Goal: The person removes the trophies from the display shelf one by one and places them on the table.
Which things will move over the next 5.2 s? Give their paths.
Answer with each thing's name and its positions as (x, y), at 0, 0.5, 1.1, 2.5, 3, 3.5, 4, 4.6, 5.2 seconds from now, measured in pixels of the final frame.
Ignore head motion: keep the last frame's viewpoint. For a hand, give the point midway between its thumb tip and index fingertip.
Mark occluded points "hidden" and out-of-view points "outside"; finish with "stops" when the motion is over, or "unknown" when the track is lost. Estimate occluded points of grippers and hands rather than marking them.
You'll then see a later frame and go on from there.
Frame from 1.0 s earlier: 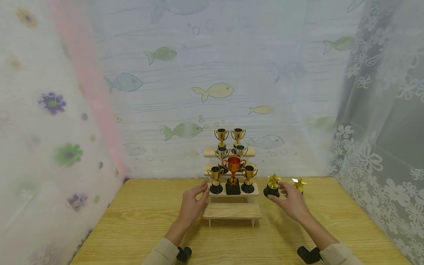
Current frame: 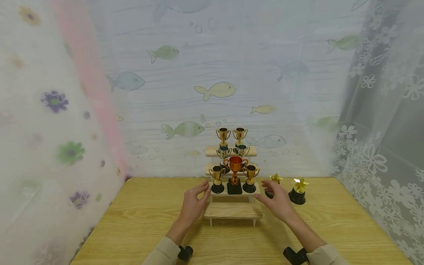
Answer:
small gold cup trophy: (250, 178) (250, 178) (250, 178) (251, 178) (254, 179) (255, 178) (260, 179) (263, 180) (267, 182)
right hand: (256, 187) (250, 185) (246, 184) (247, 186) (248, 187) (250, 187) (254, 187) (258, 188) (262, 190)

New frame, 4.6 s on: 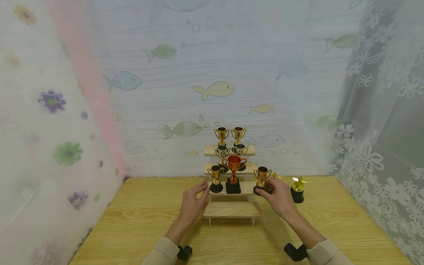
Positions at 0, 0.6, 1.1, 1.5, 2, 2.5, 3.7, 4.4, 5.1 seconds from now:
small gold cup trophy: (262, 179) (265, 181) (269, 184) (273, 185) (278, 186) (283, 188) (295, 194) (298, 198) (300, 200)
right hand: (257, 187) (261, 189) (265, 191) (268, 193) (273, 195) (278, 196) (290, 201) (294, 203) (295, 205)

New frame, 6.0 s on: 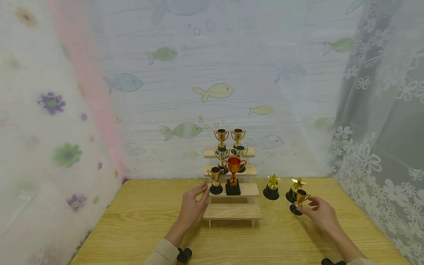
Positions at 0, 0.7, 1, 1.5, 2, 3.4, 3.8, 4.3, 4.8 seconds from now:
right hand: (301, 201) (303, 194) (299, 191) (285, 191) (271, 188) (244, 187) (236, 186) (230, 185) (229, 184)

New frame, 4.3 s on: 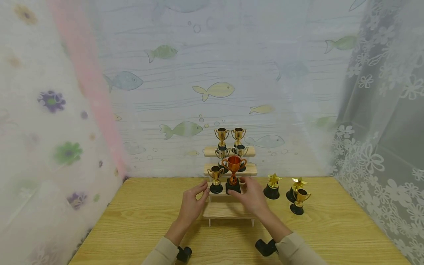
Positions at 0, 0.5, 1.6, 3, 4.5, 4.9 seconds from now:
large red-orange cup trophy: (233, 174) (233, 173) (237, 174) (249, 174) (264, 177) (268, 177)
right hand: (230, 184) (229, 183) (233, 183) (245, 184) (260, 186) (263, 186)

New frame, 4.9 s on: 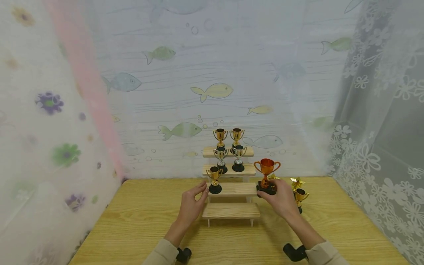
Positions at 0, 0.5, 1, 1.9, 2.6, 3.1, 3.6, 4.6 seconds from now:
large red-orange cup trophy: (266, 177) (269, 178) (270, 181) (269, 186) (267, 188) stops
right hand: (261, 186) (265, 187) (265, 191) (265, 195) stops

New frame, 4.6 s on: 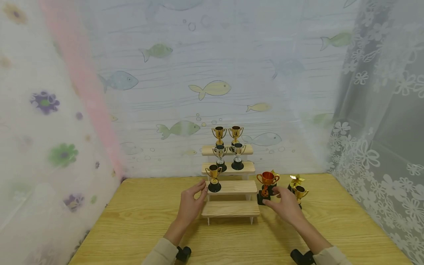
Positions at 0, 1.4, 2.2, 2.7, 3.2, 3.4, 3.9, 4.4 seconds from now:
right hand: (265, 195) (238, 188) (220, 184) (214, 182) (212, 182) stops

